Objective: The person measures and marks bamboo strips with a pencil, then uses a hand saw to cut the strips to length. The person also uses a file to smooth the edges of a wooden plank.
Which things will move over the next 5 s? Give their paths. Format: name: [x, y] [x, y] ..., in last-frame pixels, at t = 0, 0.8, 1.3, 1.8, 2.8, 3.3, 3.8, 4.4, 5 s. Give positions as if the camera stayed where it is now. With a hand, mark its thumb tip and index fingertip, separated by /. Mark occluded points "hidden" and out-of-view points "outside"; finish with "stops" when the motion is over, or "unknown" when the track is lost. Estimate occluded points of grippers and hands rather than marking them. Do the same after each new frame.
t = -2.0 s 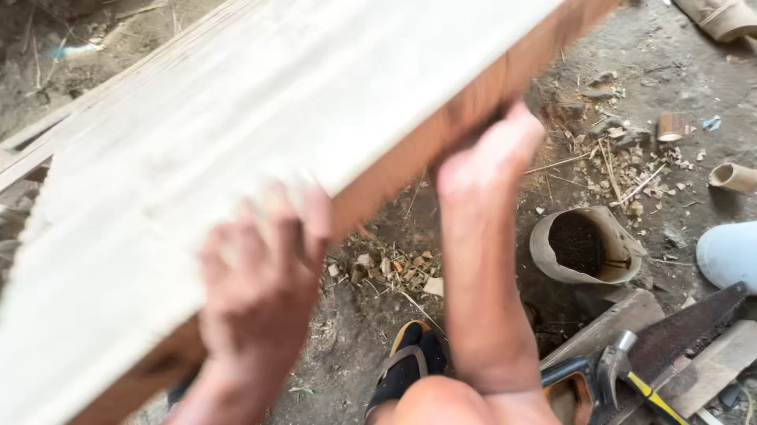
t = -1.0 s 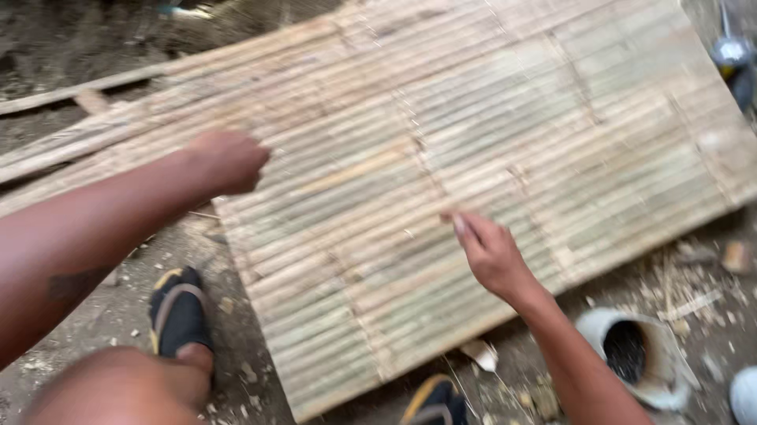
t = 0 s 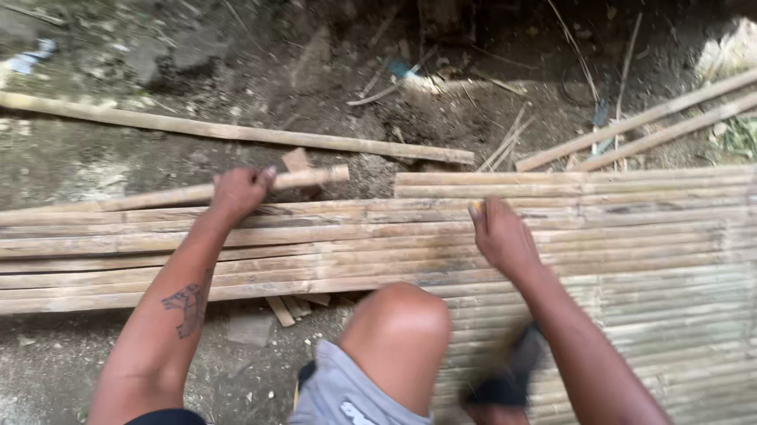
short yellow pencil: [477, 205] [482, 147] [479, 145] [444, 164] hidden hidden hidden [550, 203] [580, 220]
long tan bamboo strip: [166, 197] [201, 204] [225, 209] [286, 65] [319, 138] [515, 194] [564, 191] [498, 159] [517, 160]
long greenish bamboo strip: [237, 133] [237, 133] [238, 139] [219, 141] [267, 206] [366, 214] [426, 215] [386, 204] [386, 204]
left hand: [280, 176]/[267, 187] [363, 178]/[353, 181] [360, 189]/[356, 189] [340, 28]/[333, 65] [512, 191]/[506, 187] [498, 186]/[485, 186] [501, 190]/[488, 184] [487, 191]/[483, 183] [489, 194]/[484, 187]
right hand: [473, 209]/[486, 212] [478, 147]/[494, 159] [465, 162]/[468, 155] [442, 182]/[431, 176] [499, 237]/[499, 223] [535, 236]/[554, 209] [581, 208]/[560, 204] [545, 202]/[544, 198] [574, 213]/[570, 205]

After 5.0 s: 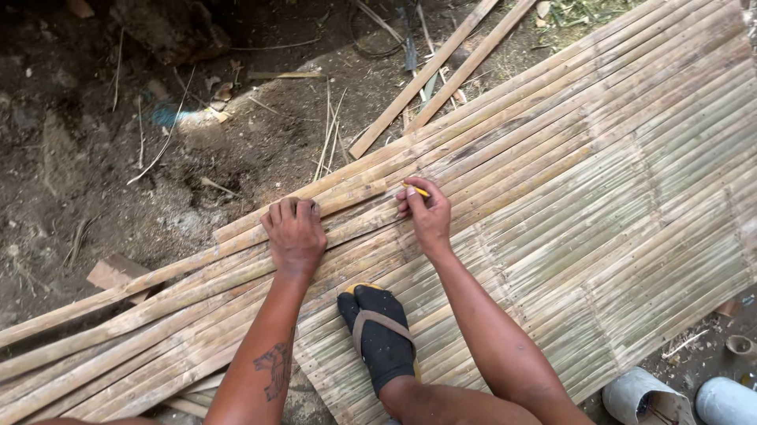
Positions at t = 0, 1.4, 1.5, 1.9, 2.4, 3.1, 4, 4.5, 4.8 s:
short yellow pencil: [420, 191] [374, 199] [373, 199] [373, 200] [383, 203] [373, 228] [208, 270] [218, 274] [218, 272]
left hand: [317, 209]/[310, 204] [319, 208]/[311, 206] [319, 208]/[312, 207] [319, 208]/[310, 207] [318, 212]/[309, 214] [317, 209]/[308, 210] [142, 272]/[122, 271] [135, 293]/[129, 286] [135, 290]/[130, 284]
right hand: [411, 187]/[406, 179] [363, 198]/[362, 192] [362, 198]/[361, 193] [366, 197]/[365, 189] [374, 198]/[374, 194] [368, 232]/[365, 226] [199, 278]/[197, 272] [211, 277]/[209, 273] [213, 279]/[211, 277]

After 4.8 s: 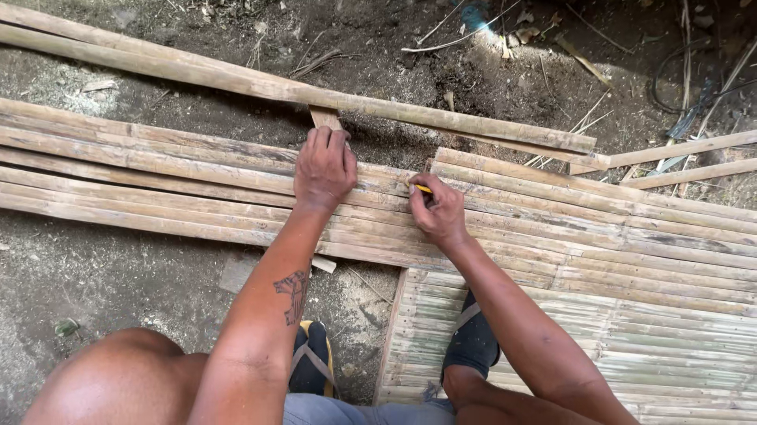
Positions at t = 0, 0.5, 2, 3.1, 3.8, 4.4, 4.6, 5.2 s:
short yellow pencil: [422, 188] [422, 197] hidden [581, 404] outside stops
hand saw with black and orange handle: hidden hidden hidden hidden outside outside outside [453, 304]
long tan bamboo strip: [177, 57] [177, 57] [138, 51] hidden hidden hidden hidden outside
long greenish bamboo strip: [296, 93] [296, 93] [270, 93] hidden hidden hidden hidden outside
left hand: [346, 150]/[342, 140] [346, 152]/[343, 141] [325, 130]/[306, 117] [637, 424]/[646, 416] outside outside outside [411, 178]/[403, 168]
right hand: [414, 190]/[411, 187] [414, 194]/[411, 189] [462, 126]/[477, 118] outside outside outside outside [437, 377]/[434, 379]

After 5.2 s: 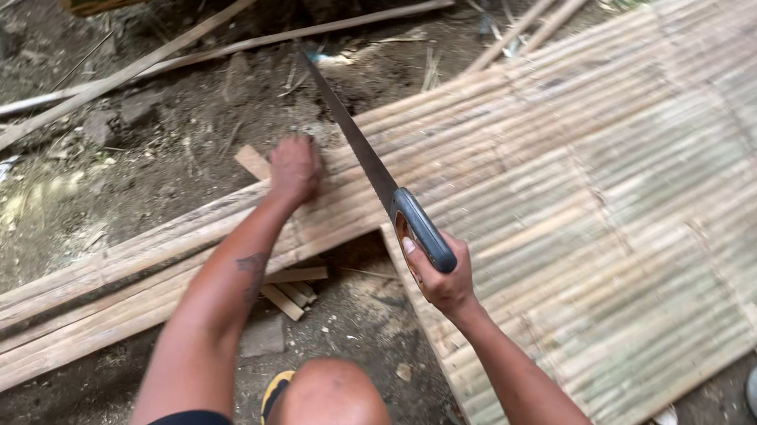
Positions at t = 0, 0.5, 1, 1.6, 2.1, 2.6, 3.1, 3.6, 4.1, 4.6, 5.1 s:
hand saw with black and orange handle: [384, 183] [388, 217] [403, 195] [467, 167] [467, 167] [467, 167] [467, 167] [467, 167] [467, 167] [471, 115] [382, 115]
small wooden block: [254, 163] [254, 163] [254, 163] [254, 163] [253, 159] [352, 253] hidden hidden hidden hidden hidden
left hand: [318, 146]/[312, 148] [327, 146]/[322, 172] [329, 151]/[322, 176] [303, 191]/[294, 190] [299, 184]/[297, 168] [313, 182]/[294, 184] [311, 174]/[275, 186] [308, 180]/[274, 194] [305, 167]/[284, 179] [325, 161]/[314, 163] [319, 156]/[308, 164]
right hand: [411, 243]/[417, 255] [414, 288]/[411, 282] [395, 226]/[402, 224] [254, 164]/[267, 132] [258, 168]/[272, 148] [343, 266]/[365, 250] [373, 249]/[387, 248] [367, 256]/[379, 262] [439, 266]/[464, 238] [438, 172]/[447, 186] [392, 164]/[399, 166]

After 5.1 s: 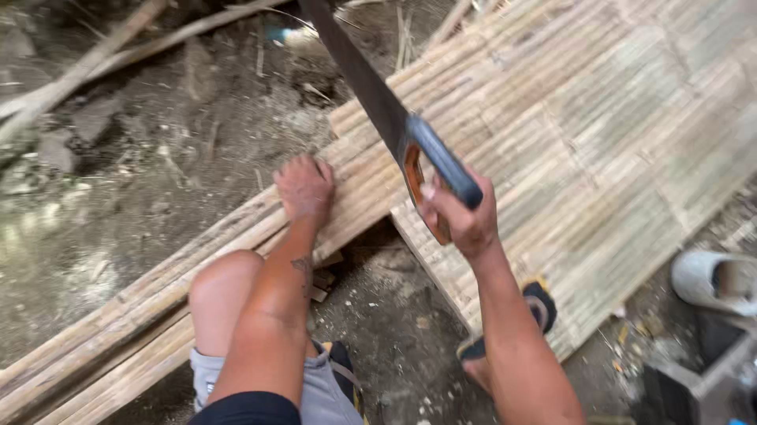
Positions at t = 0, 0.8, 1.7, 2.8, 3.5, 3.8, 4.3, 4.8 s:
hand saw with black and orange handle: [388, 118] [368, 152] [380, 176] [403, 204] [343, 131] [402, 198] [407, 208] [395, 190]
left hand: [324, 159]/[311, 166] [329, 164]/[314, 166] [327, 164]/[317, 173] [328, 166]/[318, 175] [325, 162]/[316, 166] [323, 159]/[302, 151] [329, 165]/[324, 189] [328, 164]/[324, 190]
right hand: [431, 190]/[437, 190] [405, 199]/[412, 208] [425, 235]/[424, 237] [455, 274]/[449, 258] [381, 186]/[387, 192] [447, 259]/[441, 239] [445, 262]/[444, 246] [435, 244]/[438, 249]

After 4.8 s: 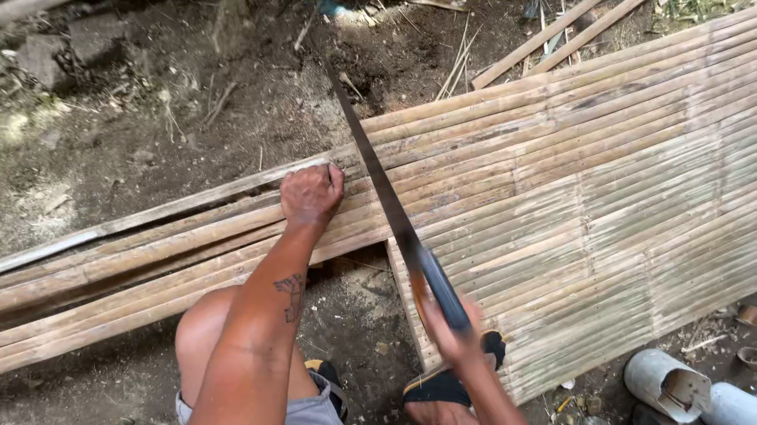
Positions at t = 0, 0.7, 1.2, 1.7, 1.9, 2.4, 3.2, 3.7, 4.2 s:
hand saw with black and orange handle: [396, 215] [377, 163] [408, 226] [413, 229] [421, 236] [424, 255] [428, 245] [407, 252] [412, 276]
narrow brown bamboo slat: [166, 246] [163, 253] [152, 282] [165, 293] [140, 298] [169, 276] [189, 257] [141, 231] [146, 180]
left hand: [334, 164]/[322, 187] [328, 161]/[318, 184] [290, 167]/[270, 189] [321, 172]/[307, 192] [312, 149]/[295, 187] [271, 170]/[268, 202] [289, 171]/[282, 193] [216, 97]/[204, 96] [333, 186]/[318, 210]
right hand: [420, 296]/[421, 299] [401, 251]/[404, 258] [432, 320]/[439, 329] [432, 313]/[432, 326] [444, 310]/[445, 318] [454, 334]/[459, 338] [476, 318]/[481, 330] [428, 317]/[426, 321] [439, 371]/[439, 364]

